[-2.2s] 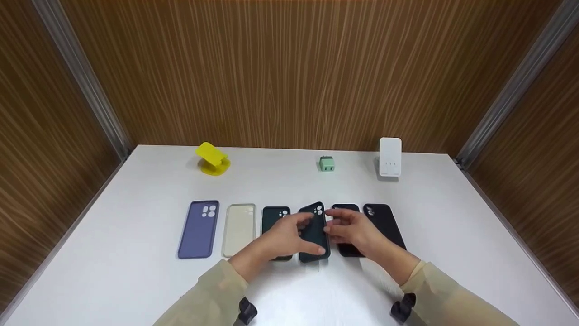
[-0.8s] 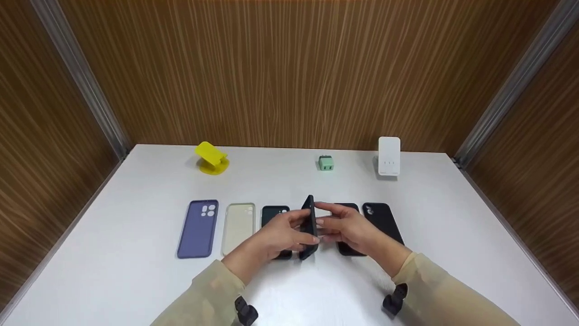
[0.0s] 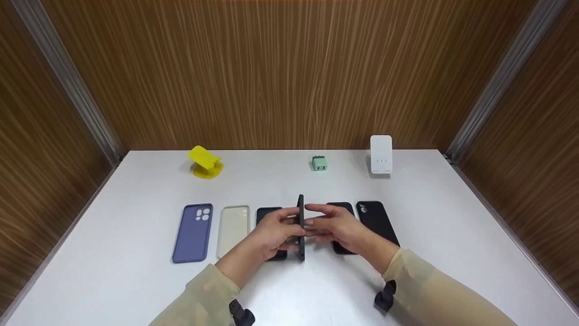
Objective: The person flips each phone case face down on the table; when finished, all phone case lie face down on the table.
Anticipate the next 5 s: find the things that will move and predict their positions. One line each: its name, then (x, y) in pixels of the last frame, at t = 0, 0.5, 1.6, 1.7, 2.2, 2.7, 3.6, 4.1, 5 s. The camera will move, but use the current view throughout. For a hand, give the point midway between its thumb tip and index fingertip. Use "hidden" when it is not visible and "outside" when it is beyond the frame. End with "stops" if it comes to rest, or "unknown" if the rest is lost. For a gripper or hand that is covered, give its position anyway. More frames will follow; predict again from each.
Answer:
left hand: (309, 218) (306, 218) (300, 211) (300, 211) (300, 212) (301, 215) (302, 219) (286, 210) (265, 227)
right hand: (312, 213) (311, 217) (321, 209) (322, 209) (324, 212) (325, 213) (323, 217) (322, 212) (288, 221)

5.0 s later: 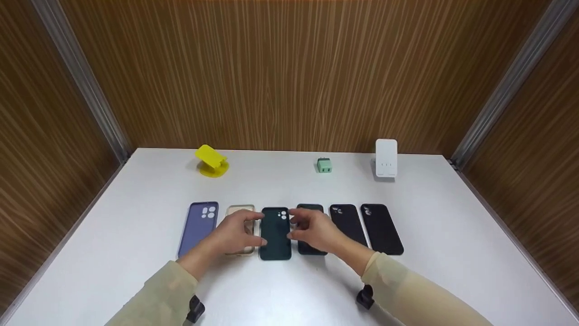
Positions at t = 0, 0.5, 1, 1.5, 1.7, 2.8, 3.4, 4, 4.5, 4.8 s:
left hand: (270, 226) (273, 235) (273, 237) (272, 238) (272, 237) (274, 234) (286, 227) (287, 225) (283, 222) (283, 220)
right hand: (293, 221) (292, 224) (291, 223) (293, 220) (293, 219) (294, 219) (294, 217) (288, 213) (286, 211) (284, 210)

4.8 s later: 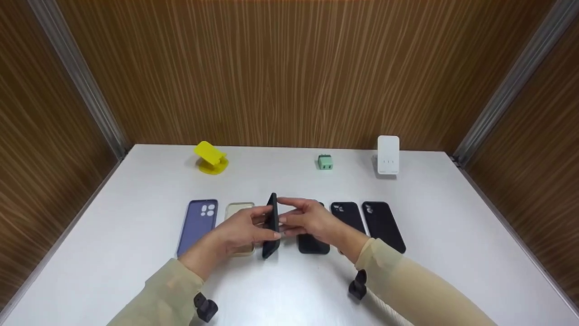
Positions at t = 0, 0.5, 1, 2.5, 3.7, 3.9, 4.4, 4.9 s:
dark green phone case: (271, 225) (269, 225) (270, 222) (278, 216) (278, 221) (279, 222) (278, 225) (277, 228)
left hand: (284, 219) (279, 215) (278, 211) (271, 207) (270, 211) (270, 212) (271, 214) (265, 210)
right hand: (284, 208) (282, 207) (278, 210) (294, 203) (296, 209) stops

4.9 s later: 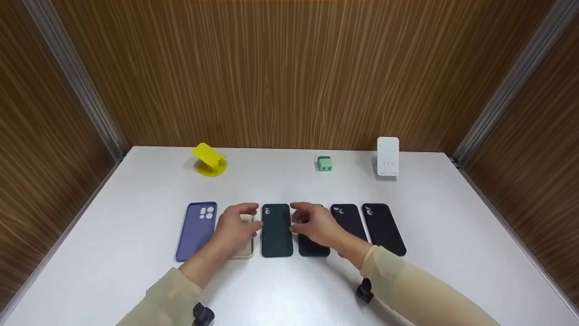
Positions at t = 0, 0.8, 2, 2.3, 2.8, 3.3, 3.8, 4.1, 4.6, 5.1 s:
left hand: (265, 212) (231, 217) (234, 223) (233, 223) (233, 220) (235, 214) (235, 214) (235, 212) (239, 209) (248, 210)
right hand: (295, 214) (263, 216) (256, 226) (255, 229) (255, 231) (254, 228) (254, 227) (254, 216) (251, 208) (248, 207)

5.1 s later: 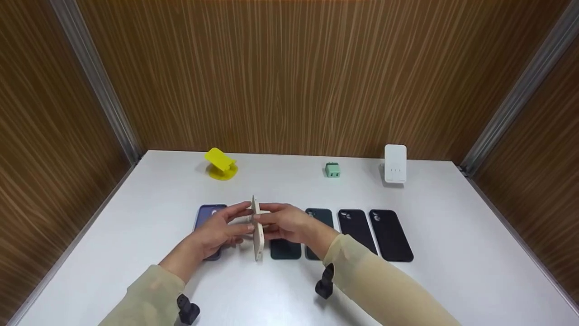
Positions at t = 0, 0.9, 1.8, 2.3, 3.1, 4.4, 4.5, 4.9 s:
cream phone case: (257, 227) (258, 227) (256, 219) (251, 219) (251, 222) (247, 232) stops
left hand: (258, 213) (261, 215) (259, 208) (248, 204) (246, 206) (244, 216) stops
right hand: (258, 210) (262, 208) (268, 202) (269, 204) (269, 207) (265, 219) stops

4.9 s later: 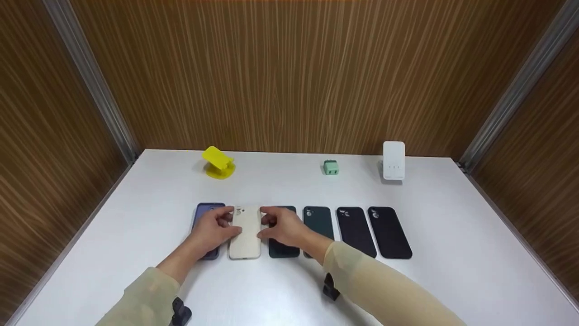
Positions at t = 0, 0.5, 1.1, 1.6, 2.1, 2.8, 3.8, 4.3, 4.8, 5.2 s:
left hand: (242, 216) (234, 206) (203, 207) (201, 214) (203, 217) (204, 218) (206, 209) (209, 208) (212, 205) (218, 209)
right hand: (264, 219) (264, 213) (238, 210) (227, 216) (224, 224) (224, 227) (223, 228) (221, 228) (221, 211) (224, 205)

